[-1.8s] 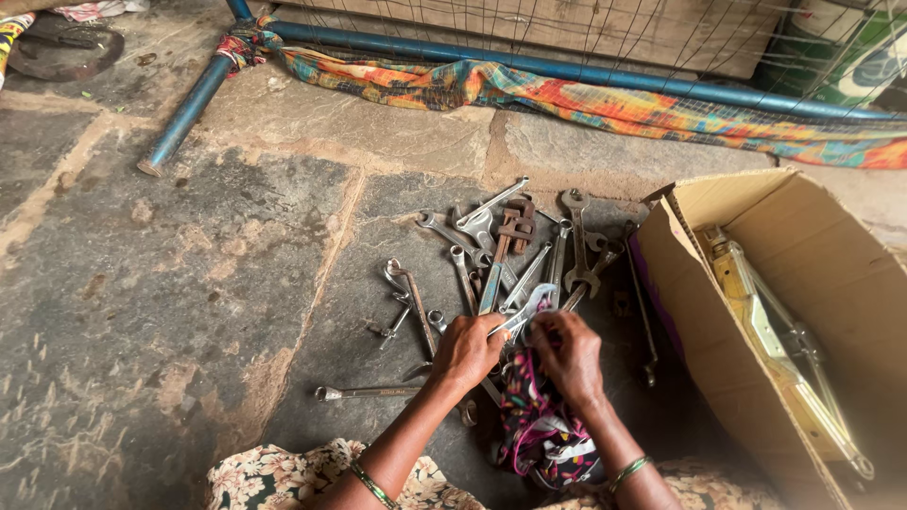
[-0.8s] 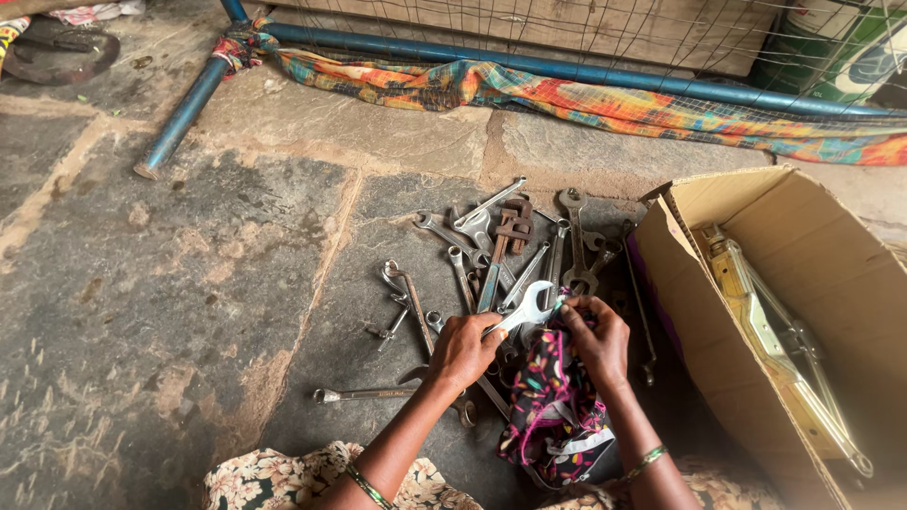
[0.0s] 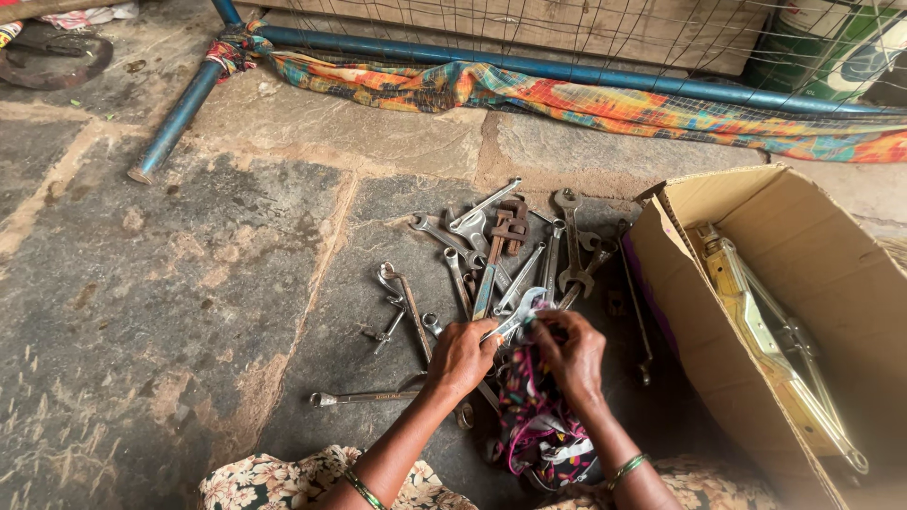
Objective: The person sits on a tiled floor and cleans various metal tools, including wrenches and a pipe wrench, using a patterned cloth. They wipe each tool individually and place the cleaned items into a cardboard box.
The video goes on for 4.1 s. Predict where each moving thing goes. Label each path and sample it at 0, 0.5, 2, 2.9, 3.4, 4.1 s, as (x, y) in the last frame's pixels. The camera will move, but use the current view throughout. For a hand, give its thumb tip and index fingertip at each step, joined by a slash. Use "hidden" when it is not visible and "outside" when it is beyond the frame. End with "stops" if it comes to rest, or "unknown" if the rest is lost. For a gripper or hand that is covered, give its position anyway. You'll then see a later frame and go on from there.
right hand: (536, 324)/(540, 315) (519, 336)/(523, 321) (535, 306)/(540, 298) (541, 311)/(546, 302) stops

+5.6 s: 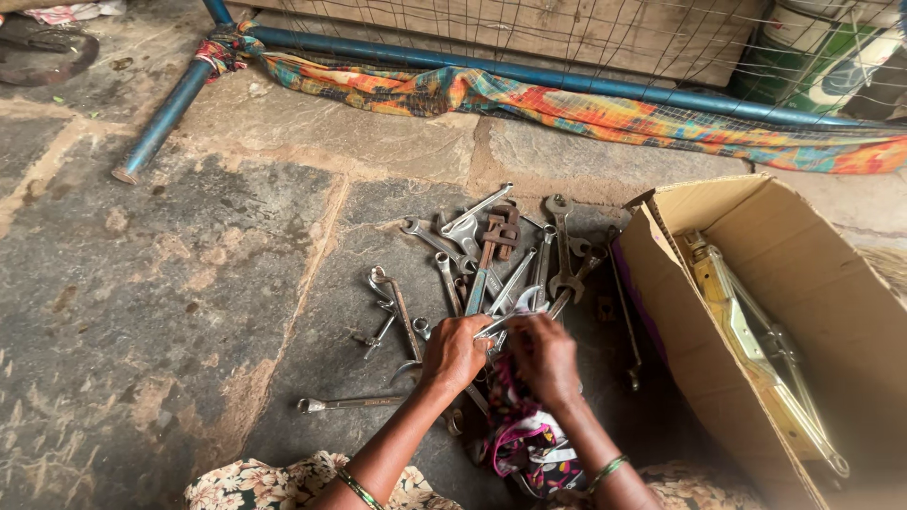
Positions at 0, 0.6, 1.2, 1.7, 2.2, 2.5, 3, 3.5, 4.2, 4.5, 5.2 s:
right hand: (514, 335)/(513, 321) (530, 324)/(529, 312) (529, 324)/(531, 312) (526, 325)/(525, 313) (533, 319)/(533, 309) (543, 312)/(544, 301) (536, 316)/(537, 304) (517, 327)/(514, 314) (514, 321)/(516, 312) (514, 323)/(516, 312) (539, 311)/(539, 303)

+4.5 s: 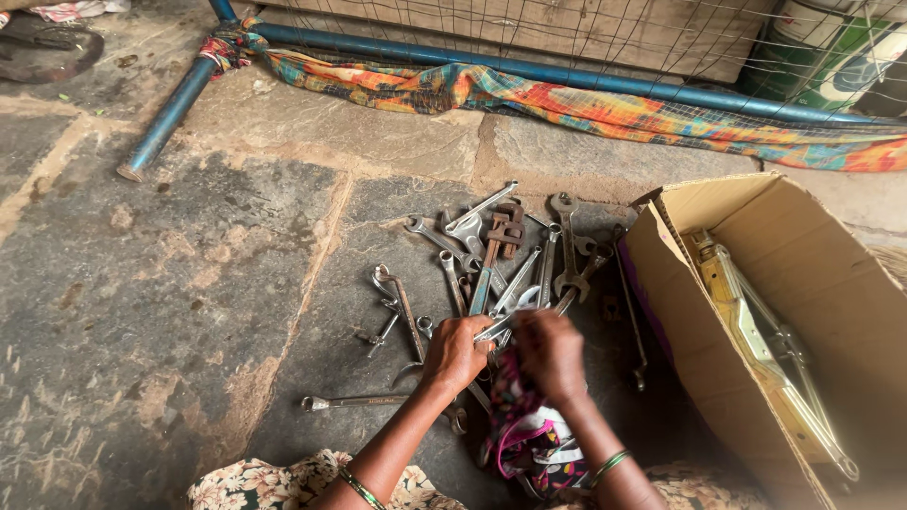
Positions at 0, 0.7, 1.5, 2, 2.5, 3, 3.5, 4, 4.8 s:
left hand: (491, 340)/(491, 322) (492, 343)/(494, 324) (492, 349)/(497, 333) (492, 349)/(500, 328) (492, 347)/(496, 327) (494, 344)/(494, 318) (471, 329)/(489, 316) (487, 341)/(491, 312) (496, 339)/(496, 311)
right hand: (517, 324)/(520, 313) (543, 313)/(543, 305) (535, 316)/(535, 304) (517, 334)/(515, 317) (532, 316)/(533, 306) (515, 330)/(514, 317) (542, 314)/(543, 300) (516, 325)/(514, 316) (558, 304)/(565, 295)

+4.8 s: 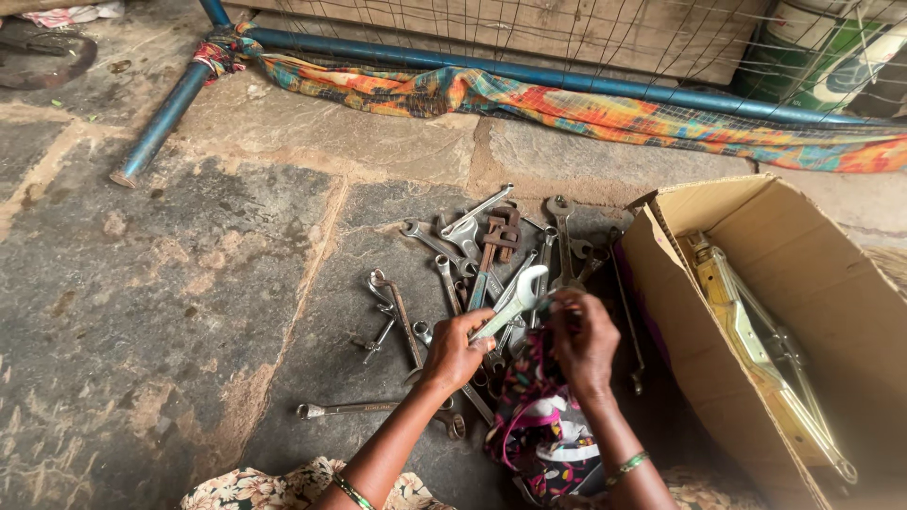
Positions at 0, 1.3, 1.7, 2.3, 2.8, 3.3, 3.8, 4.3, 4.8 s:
large silver open-ended wrench: (488, 327) (482, 337) (480, 341) (484, 336) (487, 342) (488, 344) (493, 346) (477, 341) (470, 320)
black and pink patterned cloth: (543, 419) (526, 438) (525, 436) (533, 436) (537, 436) (538, 423) (537, 425) (543, 413) (539, 440)
left hand: (493, 342)/(493, 313) (457, 305)/(474, 300) (463, 308)/(487, 312) (468, 304)/(488, 303) (472, 311)/(493, 309) (475, 310)/(499, 318) (485, 312)/(507, 317) (499, 322)/(489, 330) (435, 291)/(449, 296)
right hand: (554, 305)/(561, 296) (471, 373)/(471, 359) (474, 376)/(472, 364) (480, 364)/(481, 352) (486, 370)/(483, 359) (502, 342)/(503, 333) (517, 326)/(519, 316) (544, 312)/(547, 309) (488, 380)/(492, 311)

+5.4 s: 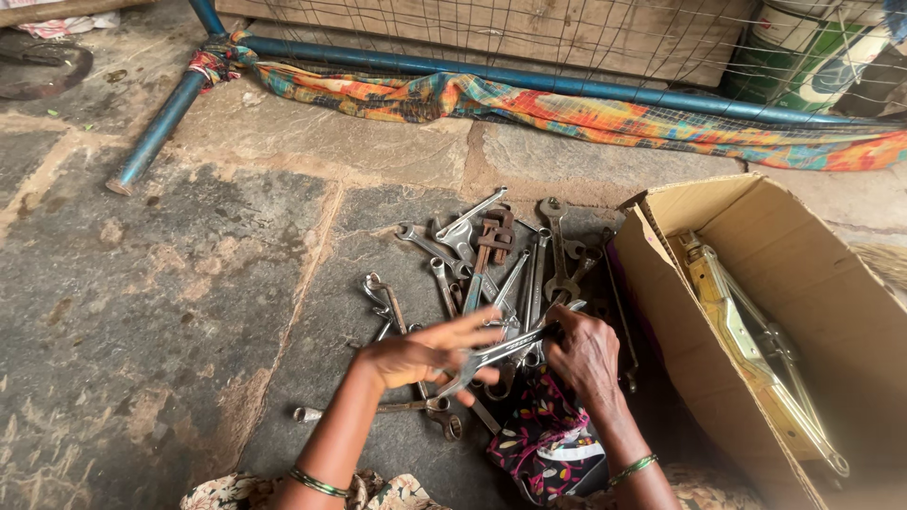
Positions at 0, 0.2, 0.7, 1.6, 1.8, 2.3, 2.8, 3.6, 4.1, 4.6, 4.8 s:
large silver open-ended wrench: (510, 347) (502, 353) (498, 347) (488, 331) (499, 337) (498, 336) (500, 339) (496, 341) stops
black and pink patterned cloth: (547, 436) (543, 436) (534, 424) stops
left hand: (459, 358)/(493, 310) (496, 386)/(497, 374) (490, 376)/(498, 356) (482, 362)/(490, 345) (485, 374)/(498, 345) (483, 370)/(497, 346) (485, 372)/(499, 352) (480, 373)/(494, 351) (477, 370)/(491, 350) (477, 371)/(493, 351) (474, 369)/(490, 341)
right hand: (558, 342)/(551, 319) (542, 338)/(536, 314) (528, 317)/(536, 301) (505, 333)/(504, 315) (549, 312)/(549, 293) (543, 312)/(547, 282) (553, 309)/(555, 279) (534, 323)/(535, 294) (539, 318)/(536, 293) stops

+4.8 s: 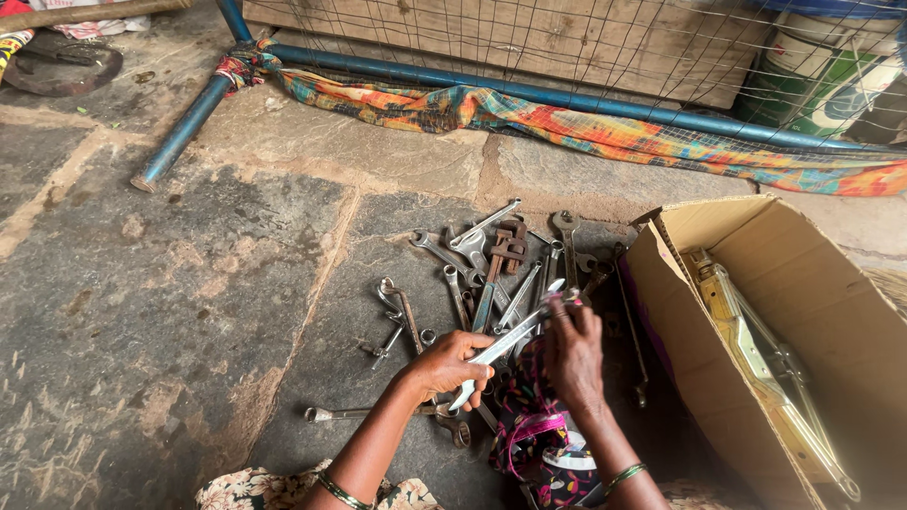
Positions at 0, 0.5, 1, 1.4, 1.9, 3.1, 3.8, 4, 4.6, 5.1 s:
left hand: (487, 375)/(503, 348) (489, 374)/(503, 351) (490, 376)/(504, 354) (486, 374)/(499, 350) (489, 375)/(503, 351) (488, 375)/(504, 349) (490, 383)/(505, 361) (486, 377)/(503, 355) (485, 376)/(494, 348) (477, 362)/(493, 331)
right hand: (551, 326)/(551, 300) (565, 311)/(572, 300) (576, 314)/(582, 304) (569, 320)/(577, 306) (560, 319)/(564, 304) (531, 329)/(532, 318) (571, 312)/(569, 294) (544, 327)/(539, 309) (570, 318)/(563, 297) (571, 315)/(565, 298)

